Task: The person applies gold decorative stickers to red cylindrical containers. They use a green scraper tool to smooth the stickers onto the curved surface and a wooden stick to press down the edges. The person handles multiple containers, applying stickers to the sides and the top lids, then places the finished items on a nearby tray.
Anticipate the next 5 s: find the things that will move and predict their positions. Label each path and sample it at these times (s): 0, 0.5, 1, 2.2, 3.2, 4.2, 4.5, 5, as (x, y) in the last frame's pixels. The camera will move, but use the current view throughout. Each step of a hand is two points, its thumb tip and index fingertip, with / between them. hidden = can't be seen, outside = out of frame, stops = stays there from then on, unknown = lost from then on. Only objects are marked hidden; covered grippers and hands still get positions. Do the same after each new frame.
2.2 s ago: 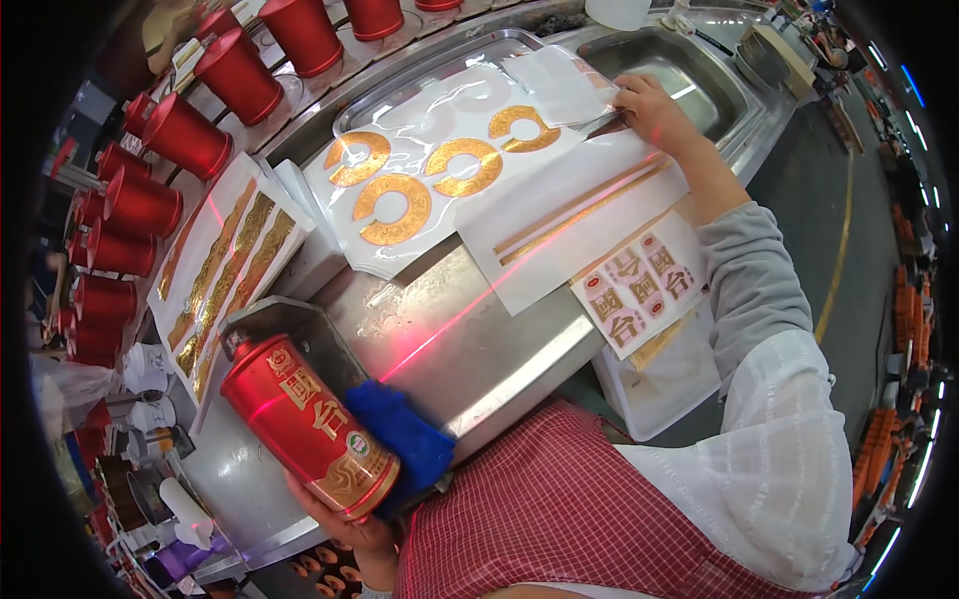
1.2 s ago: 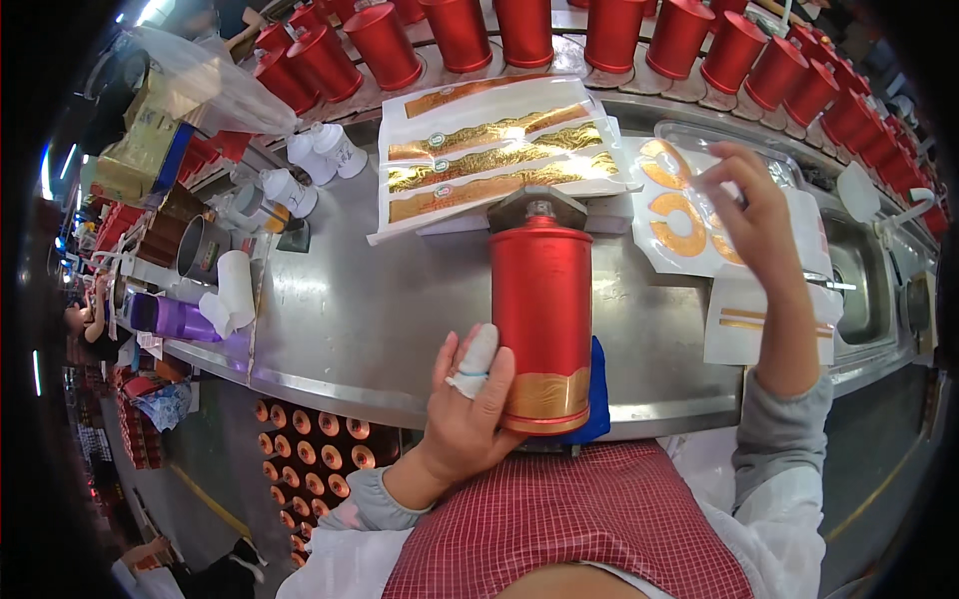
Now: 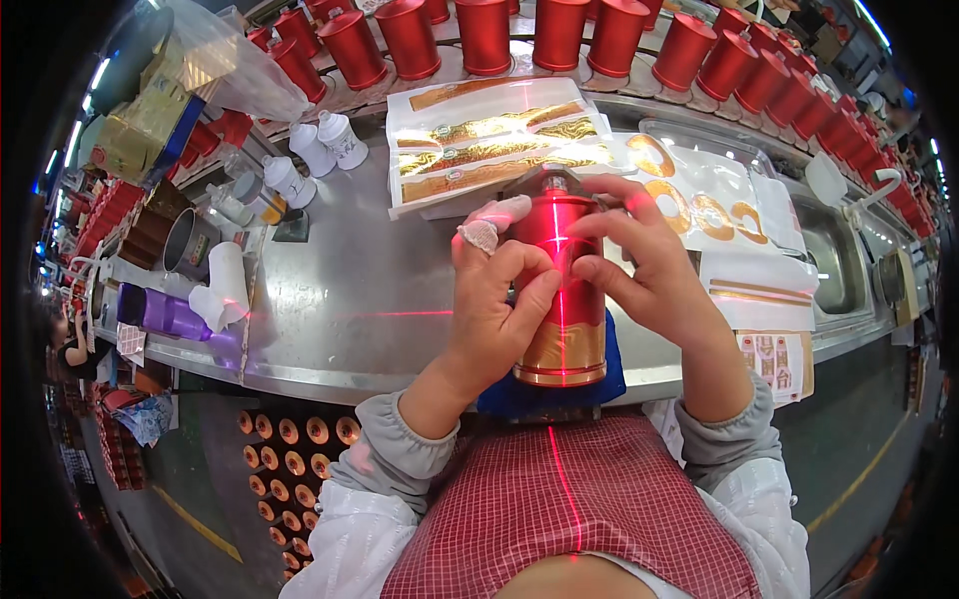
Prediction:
square gold character sticker: (563, 264) (681, 169) hidden (580, 251) (563, 261) (565, 269) stops
left hand: (553, 279)/(543, 267) (559, 385)/(531, 299) (540, 362)/(511, 280) (541, 259)/(524, 221) (559, 258)/(515, 204) (520, 247)/(512, 206) (555, 263)/(512, 207) (551, 260)/(511, 207)
right hand: (583, 265)/(584, 233) (685, 164)/(691, 165) (680, 150)/(683, 144) (591, 246)/(606, 237) (575, 259)/(598, 239) stops

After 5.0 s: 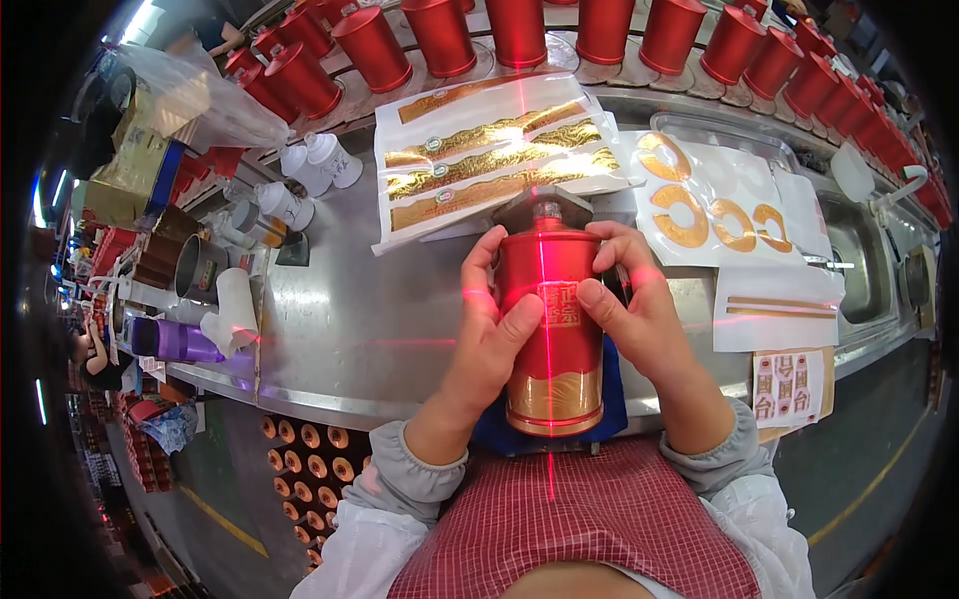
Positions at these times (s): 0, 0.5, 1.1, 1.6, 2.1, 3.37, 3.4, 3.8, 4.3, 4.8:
green scraper card: hidden hidden hidden hidden hidden (628, 261) (633, 263) (657, 282) (663, 252) (504, 219)
left hand: (541, 300)/(502, 233) (537, 295)/(499, 230) (546, 304)/(503, 231) (546, 305)/(503, 230) (543, 297)/(502, 230) (536, 418)/(545, 328) (538, 403)/(548, 315) (558, 384)/(574, 317) (564, 357)/(581, 288) (470, 312)/(468, 242)
right hand: (571, 295)/(600, 273) (570, 294)/(597, 268) (572, 289)/(598, 267) (570, 291)/(600, 265) (568, 302)/(598, 269) (622, 243)/(629, 235) (626, 247)/(633, 238) (641, 289)/(649, 270) (651, 245)/(659, 235) (527, 260)/(534, 245)

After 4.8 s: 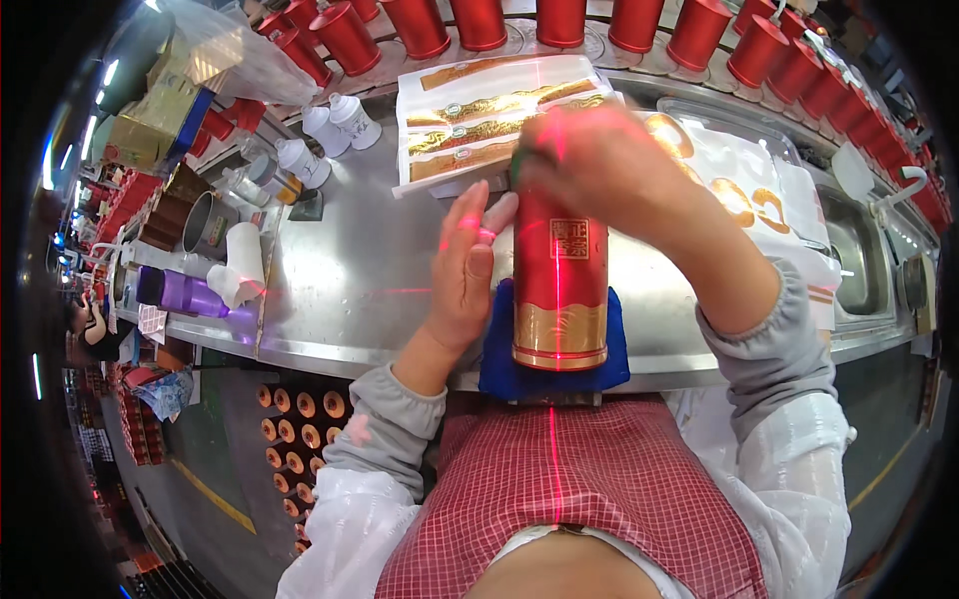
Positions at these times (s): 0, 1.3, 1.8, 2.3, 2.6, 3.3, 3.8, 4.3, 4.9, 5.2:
red cylindrical bottle with gold decoration: (560, 267) (512, 294) (466, 346) (334, 305) (328, 241) (361, 224) (363, 232) (351, 237) (360, 235) (361, 234)
square gold character sticker: (569, 238) (480, 288) (424, 381) hidden hidden hidden hidden hidden hidden hidden
left hand: (485, 248)/(485, 190) (456, 179)/(485, 183) (328, 269)/(331, 244) (203, 253)/(201, 248) (227, 185)/(221, 191) (303, 162)/(285, 173) (301, 168)/(287, 175) (291, 173)/(276, 183) (296, 172)/(279, 184) (299, 170)/(283, 180)
right hand: (541, 203)/(548, 191) (555, 375)/(572, 323) (566, 373)/(554, 343) (576, 384)/(587, 375) (584, 391)/(600, 392) (599, 386)/(604, 363) (603, 395)/(605, 368) stops

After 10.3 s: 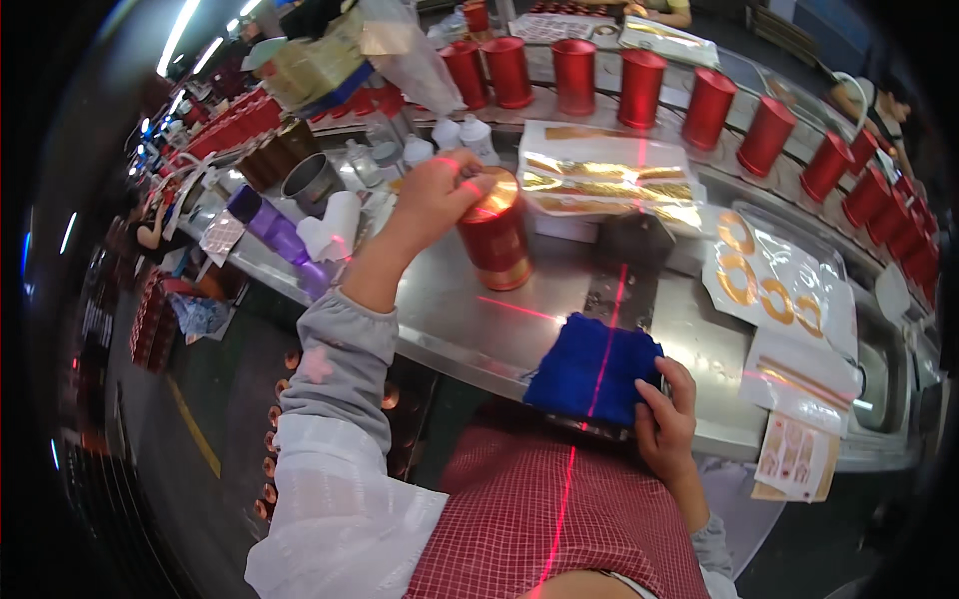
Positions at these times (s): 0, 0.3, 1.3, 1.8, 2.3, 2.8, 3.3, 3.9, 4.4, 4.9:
red cylindrical bottle with gold decoration: (494, 232) (493, 235) (477, 224) (463, 228) (448, 225) (449, 229) (444, 231) (443, 233) (444, 233) (451, 237)
left hand: (488, 183)/(478, 174) (488, 189)/(481, 178) (453, 160)/(444, 155) (420, 169)/(414, 170) (416, 166)/(405, 163) (414, 167)/(405, 170) (407, 173)/(400, 177) (404, 177)/(398, 180) (407, 179)/(402, 175) (405, 187)/(401, 182)
right hand: (642, 408)/(641, 385) (644, 410)/(642, 388) (611, 396)/(618, 376) (617, 401)/(623, 381) (622, 409)/(626, 389) (622, 416)/(625, 392) (623, 416)/(626, 393) (625, 416)/(626, 392) (635, 408)/(635, 379) (643, 394)/(637, 357)

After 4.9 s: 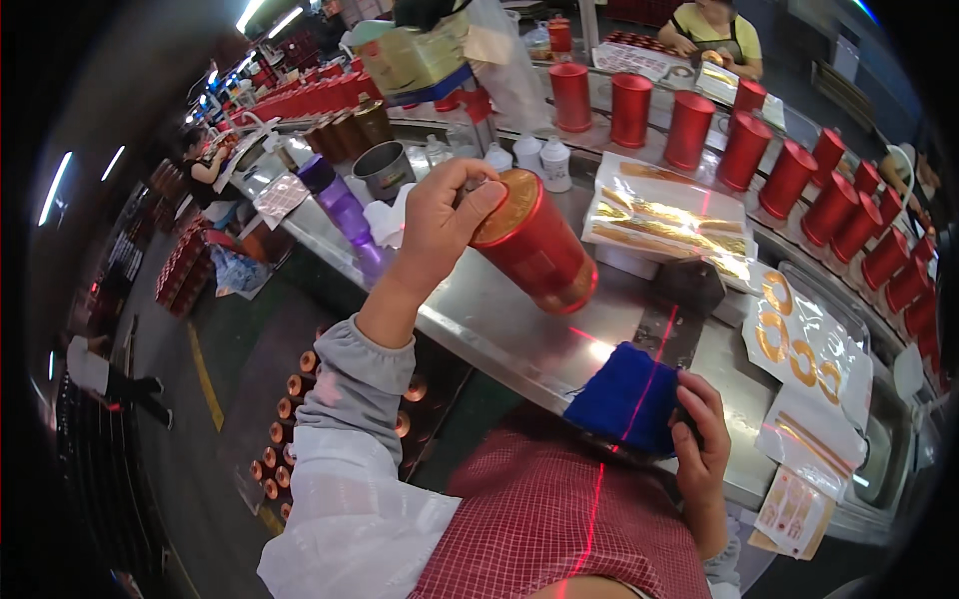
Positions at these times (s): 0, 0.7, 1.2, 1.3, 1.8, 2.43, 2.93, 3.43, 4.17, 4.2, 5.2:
red cylindrical bottle with gold decoration: (533, 244) (452, 320) (301, 344) (311, 342) (408, 346) (429, 371) (427, 365) (427, 365) (427, 365) (427, 365) hidden
square gold character sticker: hidden (459, 312) (307, 337) (320, 342) hidden hidden hidden hidden hidden hidden hidden
left hand: (497, 187)/(491, 181) (396, 241)/(400, 248) (265, 299)/(262, 301) (290, 309)/(283, 308) (414, 336)/(404, 332) (438, 369)/(428, 360) (498, 427)/(486, 414) (398, 387)/(380, 374) (399, 389)/(393, 372) (398, 390)/(392, 373) (401, 346)/(409, 337)
right hand: (676, 429)/(677, 392) (537, 389)/(515, 362) (462, 372)/(441, 327) (468, 370)/(446, 328) (496, 375)/(468, 335) (490, 366)/(471, 332) (487, 358)/(464, 323) (497, 364)/(475, 327) (492, 366)/(479, 329) (492, 365)/(479, 328) (658, 260)/(644, 235)

